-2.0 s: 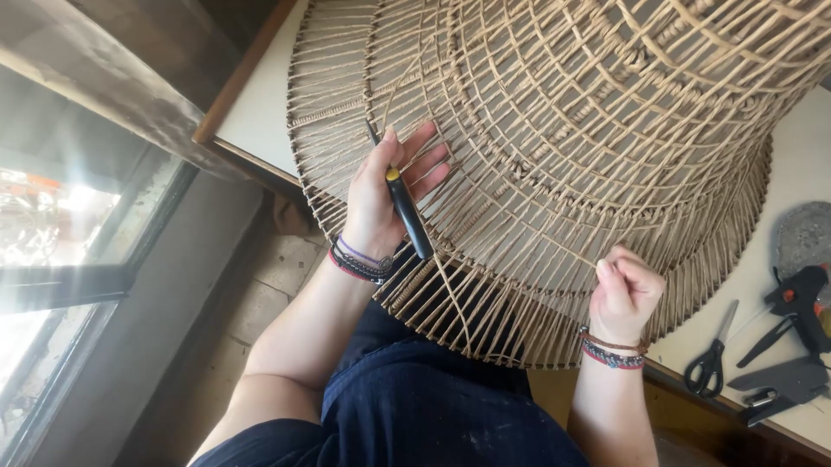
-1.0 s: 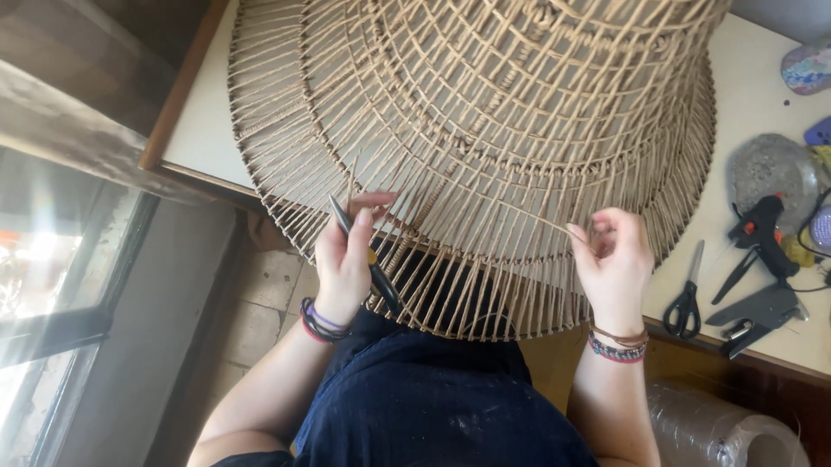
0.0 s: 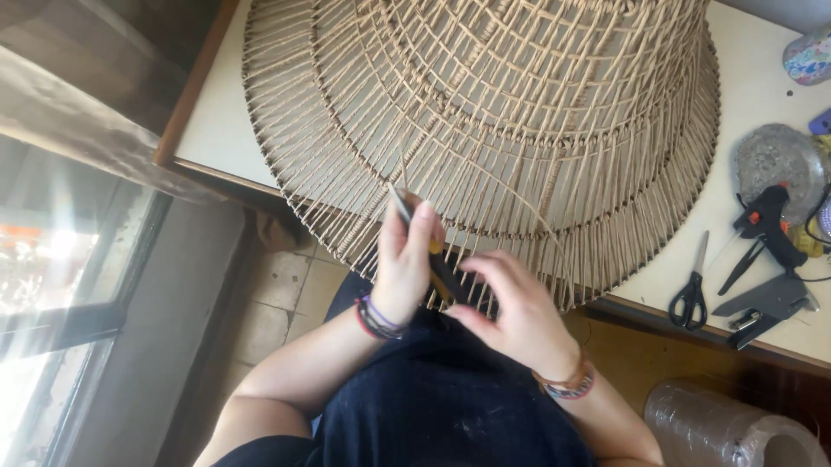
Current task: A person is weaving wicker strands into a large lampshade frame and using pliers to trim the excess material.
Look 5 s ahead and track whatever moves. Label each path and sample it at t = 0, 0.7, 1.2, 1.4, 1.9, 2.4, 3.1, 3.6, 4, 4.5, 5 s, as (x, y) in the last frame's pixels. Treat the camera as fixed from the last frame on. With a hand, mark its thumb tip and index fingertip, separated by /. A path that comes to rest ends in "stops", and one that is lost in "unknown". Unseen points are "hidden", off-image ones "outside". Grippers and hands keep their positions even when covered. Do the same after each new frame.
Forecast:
yellow and black needle-nose pliers: (432, 249) (472, 259) (619, 243) (610, 232) (529, 266) (482, 256) (532, 280) (503, 253) (584, 283) (531, 261) (589, 279)
long tan wicker strand: (500, 185) (505, 186) (502, 188) (503, 185) (481, 174) (481, 177) (499, 222) (478, 197) (541, 224) (504, 206) (538, 220)
left hand: (423, 206)/(432, 213) (341, 170)/(373, 178) (386, 188)/(397, 180) (403, 196)/(407, 200) (445, 196)/(434, 199) (441, 190)/(432, 196) (492, 210)/(488, 213) (473, 199)/(460, 205) (484, 224)/(494, 204) (497, 209)/(485, 221) (503, 221)/(504, 205)
right hand: (449, 305)/(460, 266) (460, 285)/(452, 272) (590, 281)/(579, 243) (600, 258)/(580, 244) (542, 293)/(523, 294) (487, 291)/(465, 280) (530, 307)/(519, 297) (513, 287)/(484, 273) (583, 310)/(583, 294) (541, 296)/(514, 280) (587, 306)/(586, 286)

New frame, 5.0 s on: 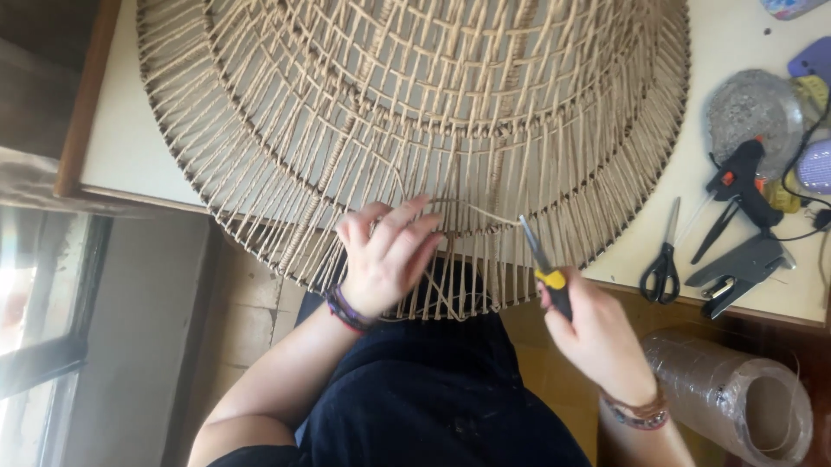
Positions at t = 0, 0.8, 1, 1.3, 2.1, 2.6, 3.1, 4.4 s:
yellow and black needle-nose pliers: (549, 276) (506, 251) (504, 248) (595, 240) (493, 257) (456, 280) (431, 271) (462, 266)
long tan wicker strand: (492, 215) (469, 199) (473, 199) (528, 192) (436, 218) (410, 234) (391, 213) (423, 220)
left hand: (441, 234)/(439, 216) (466, 198)/(449, 216) (474, 200)/(456, 218) (416, 233)/(407, 201) (262, 159)/(224, 87) (401, 235)/(401, 231) (389, 210)/(377, 200) (421, 225)/(411, 230)
right hand: (549, 306)/(547, 284) (521, 285)/(489, 275) (522, 281)/(487, 270) (594, 261)/(604, 235) (495, 286)/(491, 273) (462, 311)/(449, 291) (440, 315)/(408, 290) (475, 301)/(448, 290)

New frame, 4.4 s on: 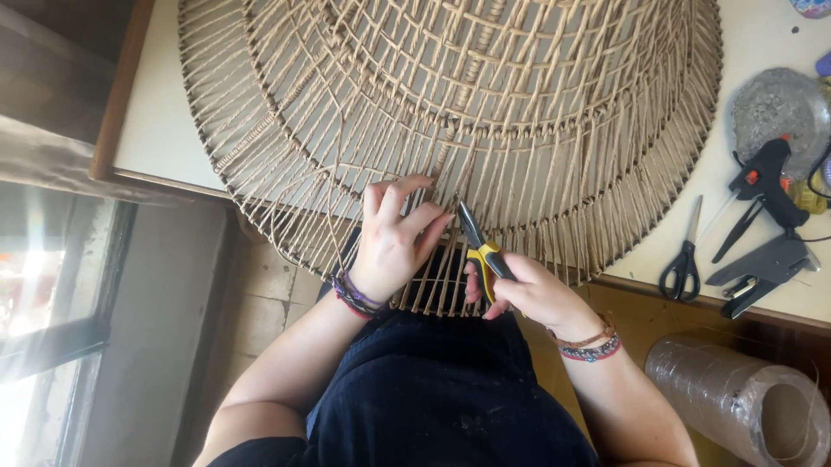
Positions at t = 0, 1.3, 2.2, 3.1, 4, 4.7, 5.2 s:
yellow and black needle-nose pliers: (484, 256) (558, 248) (540, 243) (605, 222) (499, 261) (470, 249) (501, 281)
long tan wicker strand: (448, 208) (516, 202) (513, 198) (549, 188) (455, 222) (407, 199) (460, 230)
left hand: (447, 213)/(436, 217) (485, 231)/(463, 212) (494, 210)/(485, 221) (477, 220)/(419, 157) (447, 231)/(446, 220) (415, 207)/(405, 192) (451, 228)/(450, 218)
right hand: (496, 290)/(469, 279) (556, 275)/(558, 260) (558, 275)/(521, 264) (583, 249)/(597, 222) (502, 289)/(496, 277) (473, 284)/(467, 270) (495, 308)/(493, 292)

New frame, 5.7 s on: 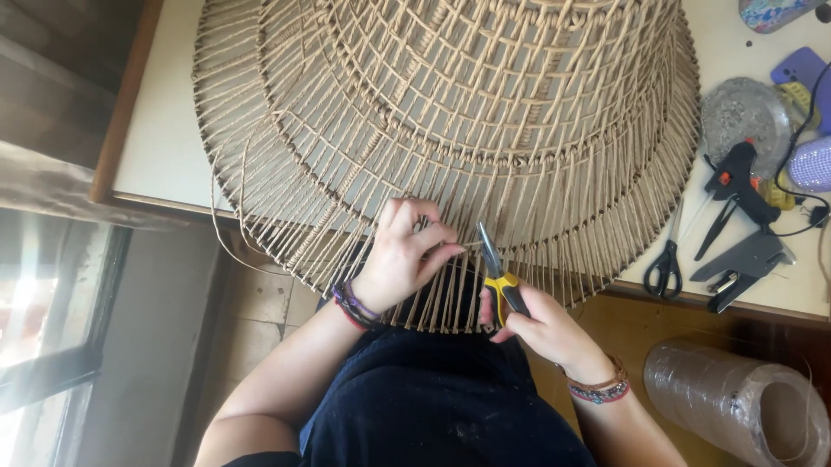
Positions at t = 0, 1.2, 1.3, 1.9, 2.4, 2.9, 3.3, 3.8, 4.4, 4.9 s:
yellow and black needle-nose pliers: (501, 283) (592, 291) (516, 280) (398, 245) (393, 241) (464, 289) (453, 283) (440, 284) (423, 253) (424, 257)
long tan wicker strand: (469, 245) (536, 222) (536, 222) (477, 208) (511, 190) (546, 214) (541, 216) (515, 203) (524, 229) (478, 208)
left hand: (461, 245)/(449, 240) (486, 290)/(496, 265) (519, 305)/(523, 259) (407, 250)/(412, 247) (401, 246)/(401, 253) (486, 298)/(486, 270) (482, 295)/(474, 279) (462, 281)/(459, 279) (443, 254)/(435, 254) (438, 260)/(437, 249)
right hand: (513, 317)/(484, 303) (592, 313)/(599, 269) (524, 302)/(524, 274) (484, 215)/(495, 222) (485, 216)/(510, 221) (505, 265)/(497, 262) (517, 237)/(495, 254) (589, 204)/(553, 238) (619, 247)/(583, 289) (490, 211)/(501, 208)

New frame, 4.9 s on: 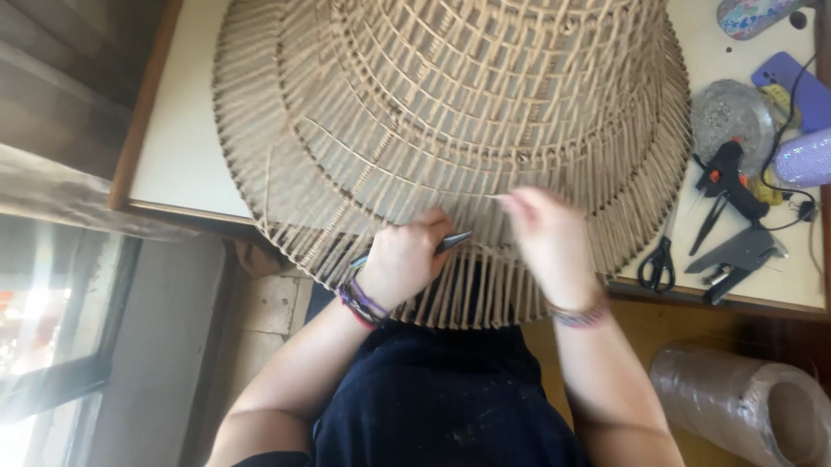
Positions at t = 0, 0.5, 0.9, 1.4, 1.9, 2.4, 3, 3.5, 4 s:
long tan wicker strand: (487, 196) (538, 202) (512, 196) (563, 203) (561, 204) (531, 205) (488, 196) (537, 195) (560, 203)
right hand: (498, 199)/(507, 197) (579, 207)/(586, 217) (536, 198)/(538, 204) (625, 207)/(625, 217) (620, 220)/(617, 233) (568, 205)/(584, 216) (510, 201)/(512, 205) (592, 203)/(591, 199) (625, 204)/(622, 219)

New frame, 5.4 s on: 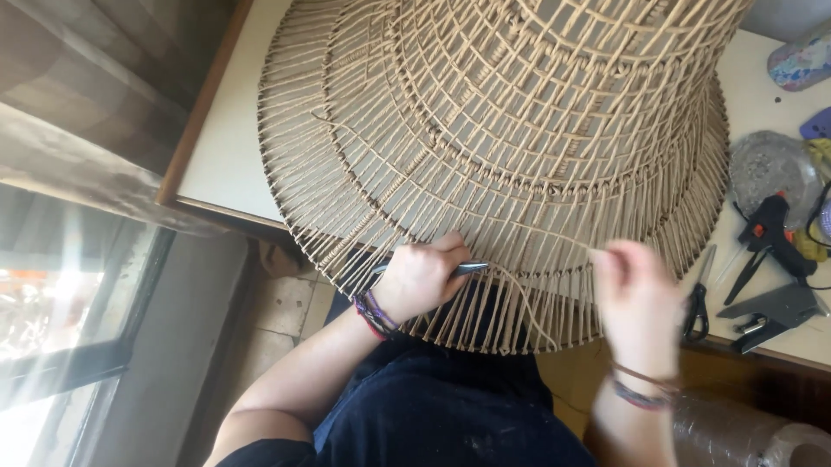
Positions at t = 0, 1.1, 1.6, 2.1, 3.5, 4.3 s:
yellow and black needle-nose pliers: (452, 269) (354, 233) (330, 147) (339, 145) (433, 263) (412, 281)
long tan wicker strand: (545, 233) (489, 214) (481, 139) (479, 137) (570, 155) (510, 217)
left hand: (465, 276)/(462, 268) (358, 188)/(369, 191) (323, 101)/(324, 128) (329, 99)/(332, 124) (413, 218)/(425, 242) (421, 250)/(427, 273)
right hand: (599, 253)/(608, 256) (549, 226)/(567, 246) (569, 244)/(604, 277) (589, 243)/(598, 274) (581, 242)/(605, 272) (591, 234)/(591, 256)

